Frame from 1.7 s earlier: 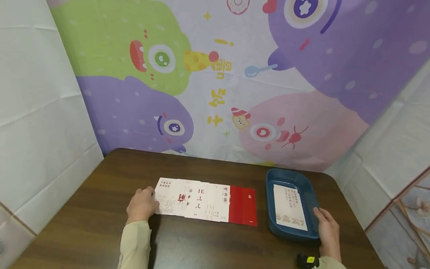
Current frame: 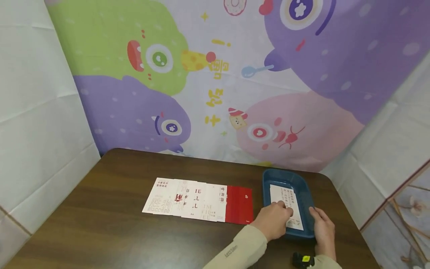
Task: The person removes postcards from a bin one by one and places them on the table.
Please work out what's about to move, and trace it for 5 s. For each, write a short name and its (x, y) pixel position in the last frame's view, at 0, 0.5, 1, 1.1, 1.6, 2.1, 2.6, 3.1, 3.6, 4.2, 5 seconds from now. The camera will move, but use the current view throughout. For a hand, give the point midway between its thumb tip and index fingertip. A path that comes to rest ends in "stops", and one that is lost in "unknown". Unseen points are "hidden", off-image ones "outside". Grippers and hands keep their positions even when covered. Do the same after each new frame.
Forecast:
white postcard with thin handwritten text columns: (286, 206) (287, 209) (288, 214) (288, 214) (287, 212) (292, 206) (293, 193) (258, 189) (214, 188) (147, 185) (153, 195)
left hand: (284, 216) (282, 216) (283, 215) (283, 216) (284, 218) (288, 208) (283, 193) (243, 187) (203, 174) (138, 175) (148, 190)

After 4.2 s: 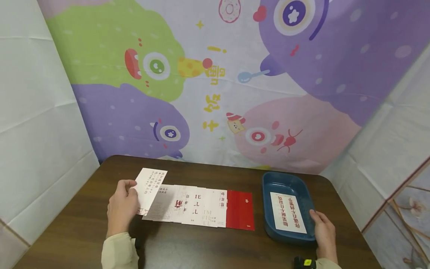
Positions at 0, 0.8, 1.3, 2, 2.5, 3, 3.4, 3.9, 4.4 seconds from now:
white postcard with thin handwritten text columns: (146, 191) (152, 202) stops
left hand: (137, 182) (147, 196) (148, 202) (149, 202) (149, 201) (162, 189) (254, 210) (287, 217) (281, 218)

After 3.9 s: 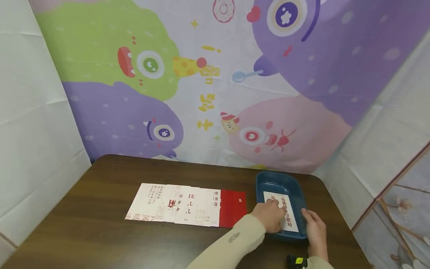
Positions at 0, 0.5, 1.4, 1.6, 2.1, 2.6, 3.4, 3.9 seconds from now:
white postcard with two bold red text columns: (281, 211) (282, 215) (266, 184) (221, 179) (151, 182) (136, 194) (137, 199) (138, 201)
left hand: (279, 216) (274, 217) (247, 178) (207, 174) (140, 178) (127, 189) (133, 196) (131, 203)

